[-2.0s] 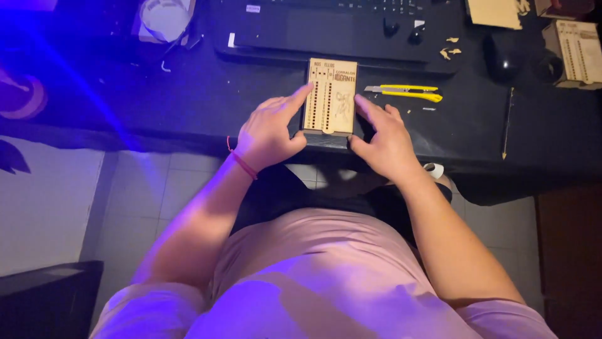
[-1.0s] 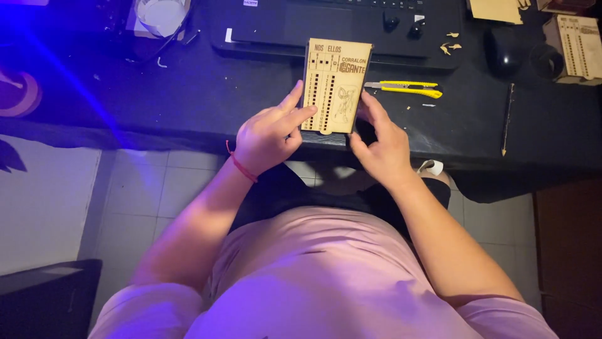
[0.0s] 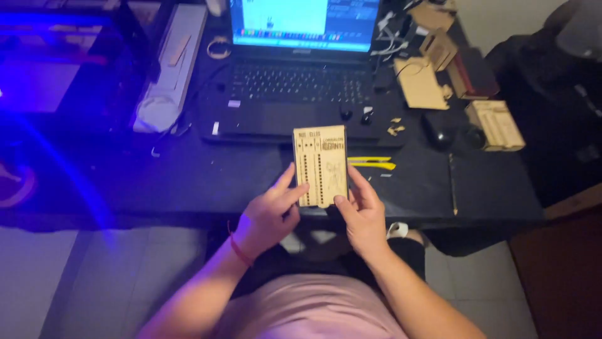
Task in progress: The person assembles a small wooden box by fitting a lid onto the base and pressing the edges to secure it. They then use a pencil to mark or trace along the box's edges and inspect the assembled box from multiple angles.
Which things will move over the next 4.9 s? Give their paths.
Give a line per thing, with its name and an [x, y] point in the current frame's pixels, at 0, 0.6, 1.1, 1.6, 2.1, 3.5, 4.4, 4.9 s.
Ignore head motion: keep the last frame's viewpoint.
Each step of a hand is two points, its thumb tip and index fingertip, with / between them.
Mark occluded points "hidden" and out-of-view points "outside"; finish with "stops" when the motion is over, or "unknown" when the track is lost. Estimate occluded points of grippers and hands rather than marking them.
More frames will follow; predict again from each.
engraved wooden box with hinged lid: [321, 166] [399, 148] [391, 162] [326, 170] [315, 161] [326, 168] [318, 159] [320, 160]
dark pencil: [452, 184] [452, 184] [452, 184] [452, 184] [460, 173] [364, 170] [368, 184] [368, 191]
left hand: [293, 206]/[309, 186] [369, 185]/[365, 140] [374, 190]/[373, 161] [326, 183]/[320, 177] [313, 178]/[311, 164] [320, 187]/[315, 179] [297, 166]/[311, 161] [296, 164]/[311, 160]
right hand: [336, 198]/[350, 167] [401, 192]/[437, 168] [392, 210]/[432, 185] [346, 218]/[359, 193] [458, 188]/[466, 188] [337, 161]/[340, 157] [338, 180]/[340, 179] [339, 187]/[340, 185]

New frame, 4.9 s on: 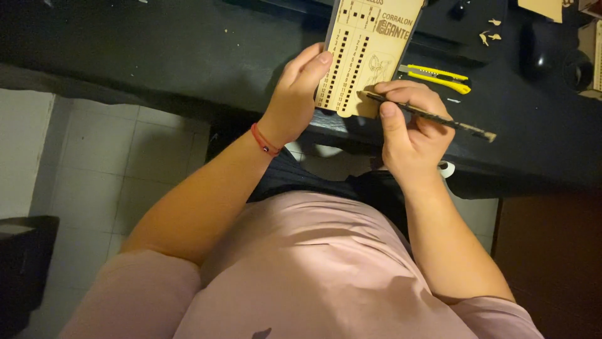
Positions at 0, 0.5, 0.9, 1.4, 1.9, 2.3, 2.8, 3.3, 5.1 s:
engraved wooden box with hinged lid: [365, 55] [367, 47] [367, 54] [368, 66] [378, 79] [384, 86] [394, 89] [397, 89] [454, 107]
dark pencil: [428, 115] [385, 138] [381, 142] [412, 106] hidden hidden hidden hidden hidden
left hand: [329, 54]/[350, 53] [331, 50]/[351, 54] [331, 57]/[353, 60] [323, 63]/[338, 58] [342, 87]/[342, 34] [366, 146]/[352, 60] [362, 151]/[377, 153] [375, 164]/[382, 123] [400, 53]/[397, 37]
right hand: [386, 101]/[387, 98] [350, 123]/[351, 115] [351, 126]/[353, 122] [419, 92]/[397, 78] [426, 95]/[355, 64] [438, 101]/[364, 61] [450, 114]/[354, 67] [443, 124]/[349, 85] [482, 133]/[439, 97]

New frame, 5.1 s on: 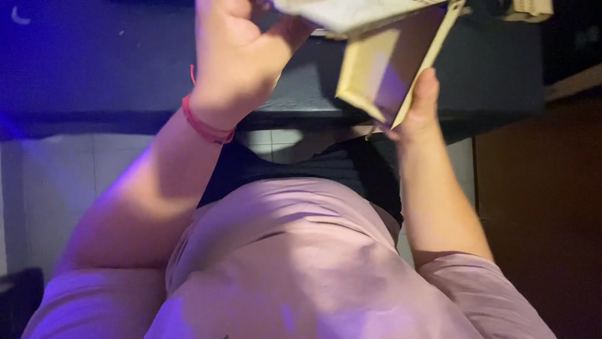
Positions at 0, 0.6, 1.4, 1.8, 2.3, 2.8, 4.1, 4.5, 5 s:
engraved wooden box with hinged lid: [393, 55] [392, 49] [388, 77] [347, 87] [358, 92] [354, 105] [370, 139] [356, 154] [359, 159]
dark pencil: hidden hidden hidden hidden hidden [416, 109] [475, 177] [498, 118] [450, 150]
left hand: [321, 8]/outside [324, 45]/[356, 16] [372, 162]/[387, 111] [341, 186]/[344, 103] [343, 190]/[300, 73] [331, 184]/[296, 48] [338, 182]/[349, 76] [311, 246]/[375, 146] [297, 214]/[358, 161]
right hand: [427, 75]/[383, 47] [425, 97]/[445, 33] [424, 91]/[374, 50] [395, 87]/[329, 57] [396, 119]/[324, 64] [378, 177]/[410, 42] [360, 219]/[562, 52] [385, 140]/[450, 20] [364, 212]/[397, 79]

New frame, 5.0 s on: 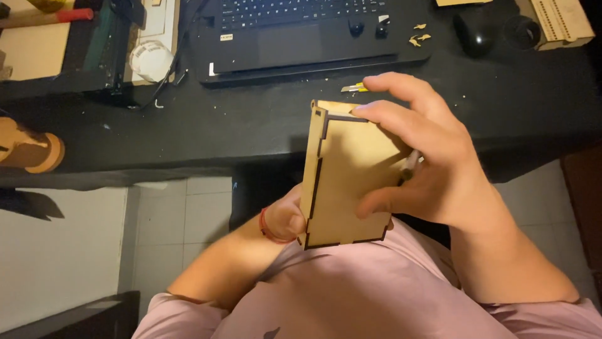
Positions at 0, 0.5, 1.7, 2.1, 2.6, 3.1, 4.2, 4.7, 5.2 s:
engraved wooden box with hinged lid: [350, 177] [356, 160] [337, 232] [328, 227] [334, 227] [341, 209] [333, 210] [336, 209] [345, 226]
dark pencil: [412, 162] [427, 102] [407, 194] [365, 209] [392, 209] [401, 181] [392, 190] [398, 185] [410, 202]
left hand: [305, 223]/[362, 183] [311, 198]/[363, 182] [296, 221]/[351, 235] [296, 212]/[342, 226] [293, 213]/[343, 229] [299, 195]/[347, 208] [295, 194]/[346, 210] [298, 197]/[352, 209] [303, 214]/[351, 236]
right hand: [352, 217]/[361, 115] [388, 121]/[382, 85] [367, 200]/[365, 185] [386, 273]/[337, 176] [376, 257]/[352, 179] [383, 234]/[358, 156] [383, 238]/[355, 159] [377, 236]/[355, 158] [388, 248]/[368, 175]

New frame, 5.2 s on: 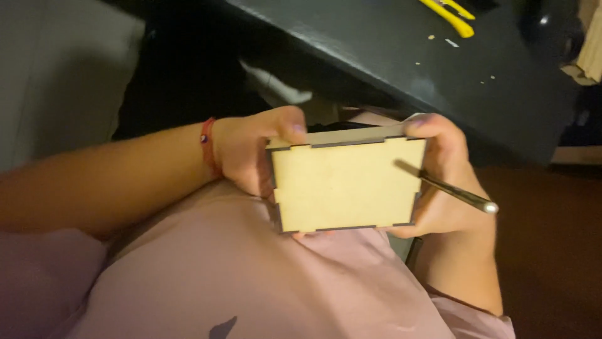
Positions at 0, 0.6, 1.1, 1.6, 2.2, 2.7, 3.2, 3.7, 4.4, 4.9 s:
engraved wooden box with hinged lid: [347, 183] [318, 183] [321, 183] [325, 181] [456, 97] outside [572, 84] [558, 84] outside outside
dark pencil: [451, 190] [395, 179] [406, 177] [416, 175] hidden outside outside outside outside outside
left hand: [297, 143]/[351, 199] [299, 132]/[348, 193] [301, 138]/[341, 202] [303, 138]/[341, 202] [364, 159]/[410, 63] [495, 121]/[582, 24] [497, 73]/[482, 41] [501, 53]/[481, 42] [520, 114]/[538, 70] [431, 19]/outside
right hand: [380, 224]/[415, 130] [402, 189]/[418, 75] [394, 169]/[405, 90] [392, 163]/[398, 105] [519, 120]/[551, 74] [467, 107]/[483, 86] [490, 106]/[487, 111] [496, 116]/[510, 107] outside outside

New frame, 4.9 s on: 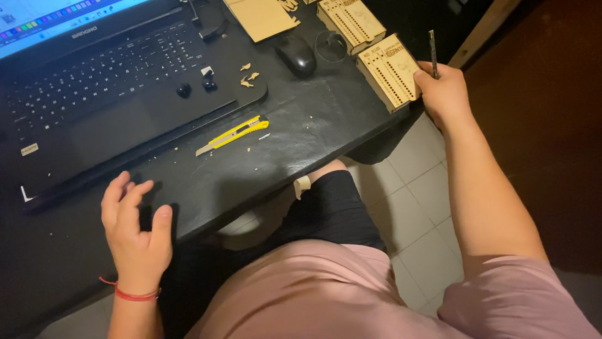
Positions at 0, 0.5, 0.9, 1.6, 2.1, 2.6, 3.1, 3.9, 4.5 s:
engraved wooden box with hinged lid: [391, 73] [385, 74] [374, 79] stops
dark pencil: [434, 60] [400, 65] [379, 69] [300, 91] [323, 92] [319, 96] [304, 108] stops
left hand: [164, 207]/[150, 186] [175, 208]/[161, 188] [174, 212]/[157, 193] [179, 215]/[169, 202] [180, 209]/[172, 199] [176, 210]/[172, 199] [174, 212]/[169, 204] [177, 206]/[172, 200] [174, 205]/[171, 199]
right hand: [420, 76]/[409, 66] [379, 87]/[417, 49] [375, 96]/[402, 47] [329, 93]/[321, 83] [341, 96]/[342, 86] [338, 96]/[338, 81] [302, 133]/[299, 130] [248, 146]/[247, 143] [252, 157]/[258, 157]

